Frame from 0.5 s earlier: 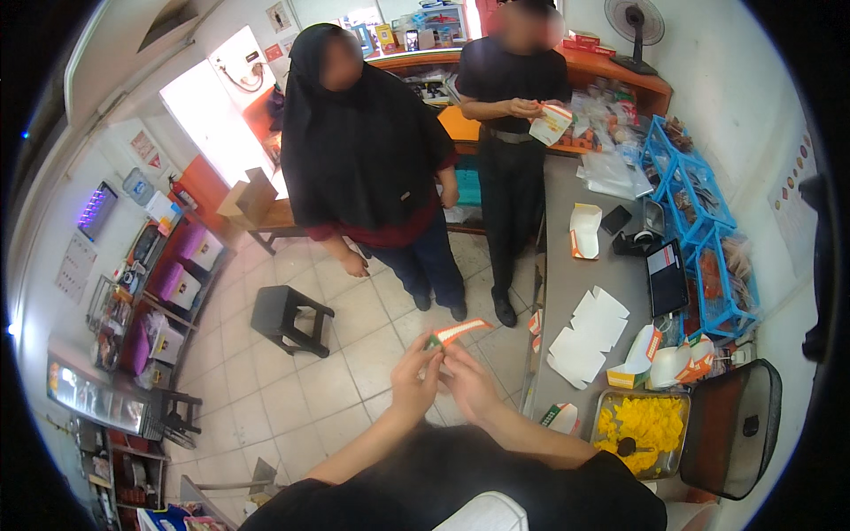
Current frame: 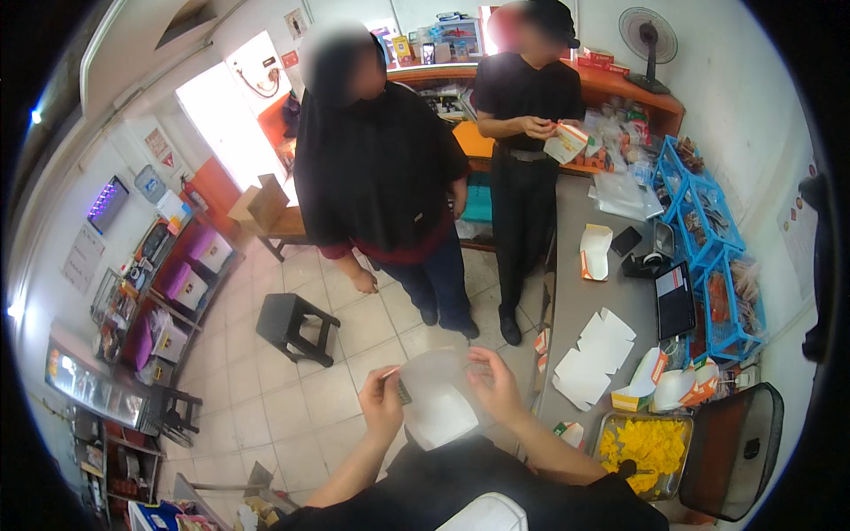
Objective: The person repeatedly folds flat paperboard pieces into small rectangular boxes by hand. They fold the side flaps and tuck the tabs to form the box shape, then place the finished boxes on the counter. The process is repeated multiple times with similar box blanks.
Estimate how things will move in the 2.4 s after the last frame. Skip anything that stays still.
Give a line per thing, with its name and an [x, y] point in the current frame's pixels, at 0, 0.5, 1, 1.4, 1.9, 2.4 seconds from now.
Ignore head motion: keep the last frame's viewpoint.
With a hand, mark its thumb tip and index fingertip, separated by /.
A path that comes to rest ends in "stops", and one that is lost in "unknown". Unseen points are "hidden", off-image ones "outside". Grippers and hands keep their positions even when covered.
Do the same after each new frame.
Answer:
white paperboard box with orange and green print: [437, 394] [450, 402] [443, 402] [470, 419] [514, 424] [509, 408]
left hand: [394, 376]/[396, 370] [421, 369]/[423, 366] [416, 369]/[416, 360] [448, 398]/[469, 375] [496, 382]/[490, 368] [511, 379]/[513, 376]
right hand: [470, 372]/[474, 358] [488, 374]/[479, 366] [475, 374]/[462, 373] [487, 378]/[482, 377] [533, 403]/[529, 398] [535, 407]/[534, 397]

